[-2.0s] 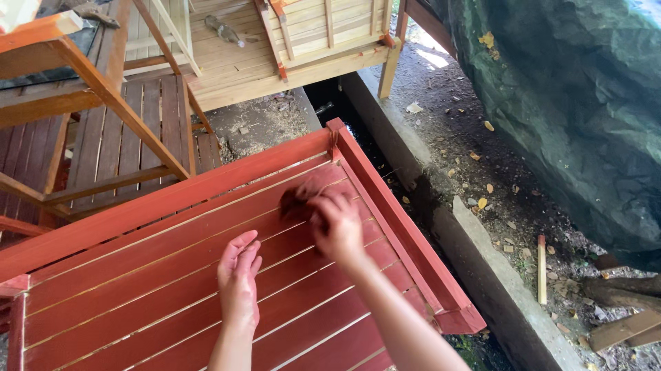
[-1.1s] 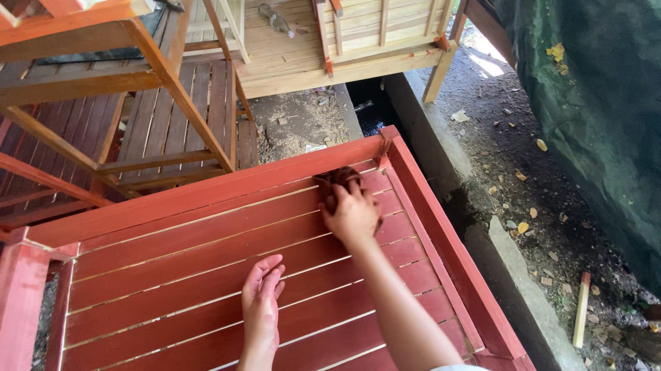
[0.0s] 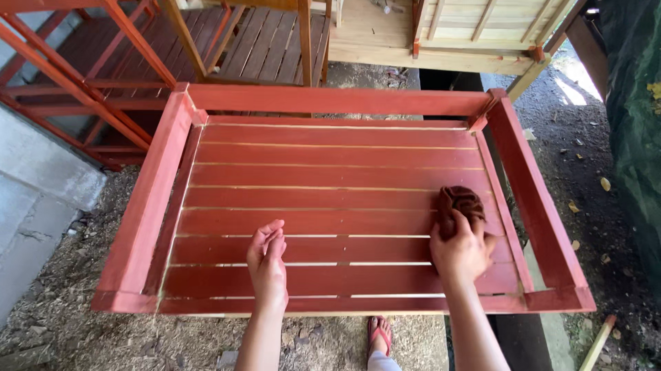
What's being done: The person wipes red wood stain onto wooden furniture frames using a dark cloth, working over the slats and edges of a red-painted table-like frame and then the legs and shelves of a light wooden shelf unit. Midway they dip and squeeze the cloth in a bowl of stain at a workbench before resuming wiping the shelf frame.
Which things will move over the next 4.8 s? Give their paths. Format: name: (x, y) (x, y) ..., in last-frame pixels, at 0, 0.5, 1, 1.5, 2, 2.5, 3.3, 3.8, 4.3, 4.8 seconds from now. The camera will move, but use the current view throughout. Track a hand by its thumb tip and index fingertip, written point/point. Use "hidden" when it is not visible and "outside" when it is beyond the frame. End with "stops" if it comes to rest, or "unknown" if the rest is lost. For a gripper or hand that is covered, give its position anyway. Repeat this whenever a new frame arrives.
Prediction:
dark red-brown staining cloth: (459, 211) (205, 229) (254, 261) (401, 317) (369, 280) (337, 255) (361, 252) (358, 252) (358, 248) (342, 254)
partly red-stained wooden shelf unit: (336, 211) (336, 211) (336, 211) (336, 211) (336, 211) (336, 211) (342, 207) (347, 205) (350, 208) (328, 232)
left hand: (278, 240)/(279, 229) (189, 322)/(187, 304) (229, 295)/(224, 271) (291, 287)/(280, 284) (301, 289)/(298, 296) (295, 289)/(290, 295) (277, 282)/(288, 269) (252, 282)/(263, 265) (257, 275)/(268, 261) (221, 297)/(242, 273)
right hand: (435, 230)/(453, 213) (193, 269)/(191, 233) (259, 246)/(260, 231) (426, 313)/(405, 275) (407, 260)/(367, 237) (335, 253)/(358, 234) (394, 295)/(381, 273) (381, 285)/(351, 258) (373, 276)/(351, 253) (359, 279)/(338, 261)

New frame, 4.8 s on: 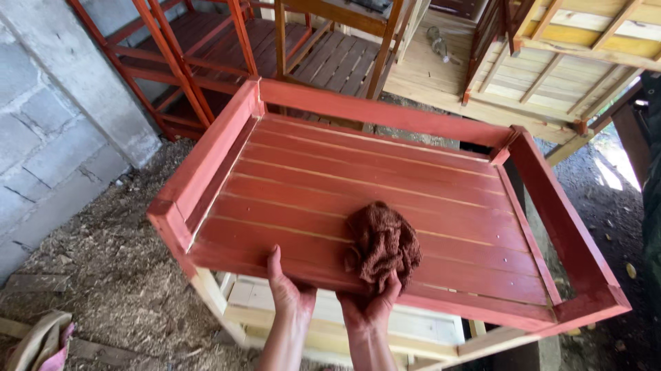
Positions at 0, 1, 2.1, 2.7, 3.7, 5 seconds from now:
dark red-brown staining cloth: (382, 247) (374, 181) (368, 131) (367, 125) (372, 118) (330, 153)
partly red-stained wooden shelf unit: (372, 227) (348, 236) (359, 175) (359, 169) (356, 184) (356, 184)
left hand: (274, 252)/(289, 243) (285, 178)/(302, 187) (314, 128)/(304, 140) (313, 121)/(302, 133) (298, 145)/(300, 152) (308, 138)/(330, 136)
right hand: (394, 271)/(375, 254) (384, 189)/(402, 175) (360, 130)/(367, 121) (360, 123)/(365, 116) (375, 100)/(371, 101) (333, 155)/(358, 126)

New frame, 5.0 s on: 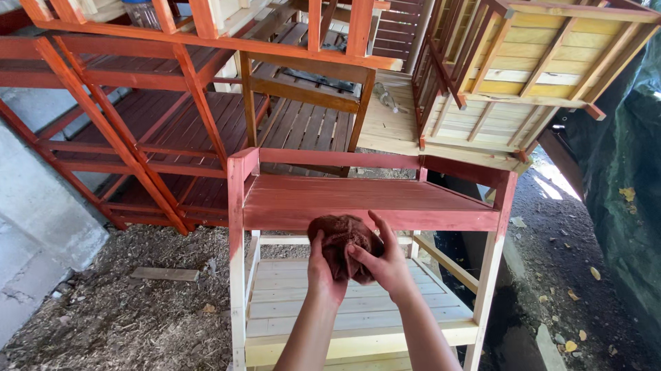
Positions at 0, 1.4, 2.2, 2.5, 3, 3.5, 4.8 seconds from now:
dark red-brown staining cloth: (345, 245) (294, 223) (480, 230) (507, 241) (390, 237) (427, 238) (492, 303)
left hand: (318, 231)/(337, 223) (282, 260)/(279, 252) (415, 254)/(414, 255) (421, 261)/(422, 262) (341, 273)/(342, 270) (367, 272)/(362, 268) (443, 287)/(442, 285)
right hand: (353, 250)/(370, 213) (287, 237)/(281, 215) (477, 238)/(483, 217) (499, 238)/(521, 228) (377, 242)/(393, 223) (425, 239)/(433, 225) (486, 293)/(497, 281)

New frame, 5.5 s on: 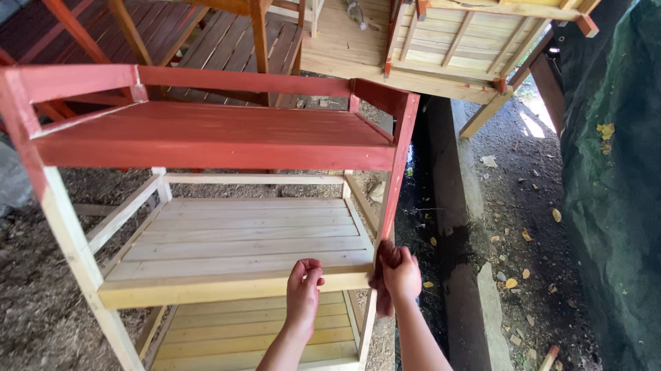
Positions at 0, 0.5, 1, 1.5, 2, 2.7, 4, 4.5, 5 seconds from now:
dark red-brown staining cloth: (384, 273) (285, 316) outside outside outside outside outside outside outside
left hand: (320, 269)/(320, 267) (258, 306)/(259, 300) outside outside outside unknown
right hand: (380, 256)/(396, 252) (286, 294)/(293, 280) outside outside outside outside outside outside outside

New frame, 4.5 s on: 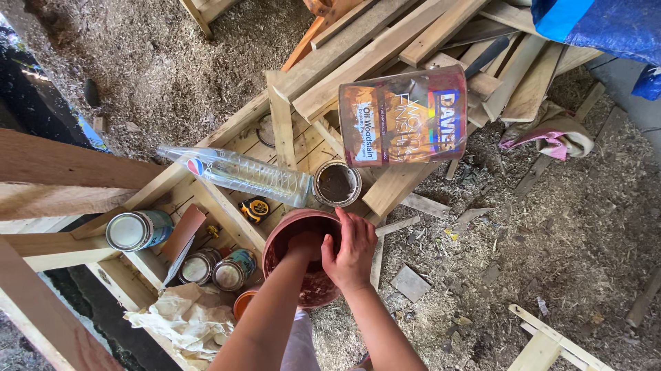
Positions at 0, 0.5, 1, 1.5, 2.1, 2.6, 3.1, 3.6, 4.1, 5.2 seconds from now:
left hand: (333, 240)/(325, 237) (326, 220)/(317, 215) (294, 226)/(295, 221) (284, 212)/(294, 218) (303, 225)/(294, 212) (326, 231)/(323, 230) (278, 229)/(295, 215) (285, 214)/(304, 220) (292, 211)/(310, 214) (296, 212)/(295, 216)
right hand: (329, 236)/(338, 208) (332, 233)/(342, 206) (344, 234)/(334, 231) (316, 212)/(317, 213) (315, 226)/(310, 215) (334, 213)/(329, 212) (320, 214)/(316, 217) (315, 215)/(312, 217) (311, 214)/(311, 220) (311, 220)/(314, 225)

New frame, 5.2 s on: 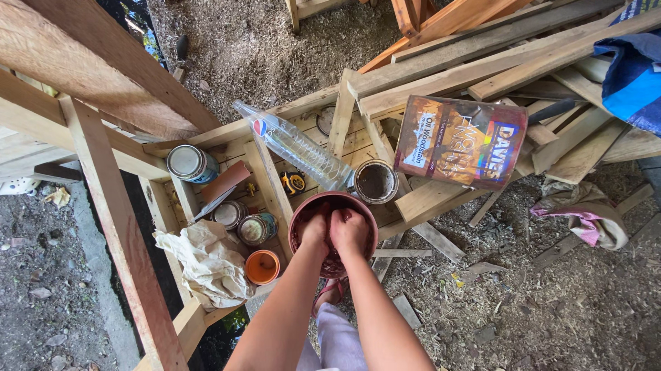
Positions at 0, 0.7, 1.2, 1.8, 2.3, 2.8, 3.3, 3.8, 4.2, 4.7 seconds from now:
left hand: (327, 199)/(323, 203) (322, 194)/(330, 193) (316, 198)/(318, 203) (317, 206)/(332, 205) (329, 202)/(331, 208) (327, 208)/(328, 209) (317, 197)/(332, 209) (312, 201)/(340, 216) (333, 202)/(355, 215) (341, 207)/(354, 211)
right hand: (338, 210)/(338, 216) (337, 207)/(344, 214) (335, 209)/(340, 206) (325, 215)/(336, 213) (337, 213)/(337, 215) (332, 204)/(340, 213) (332, 216)/(344, 211) (333, 225)/(343, 225) (329, 232)/(339, 231) (327, 232)/(334, 228)

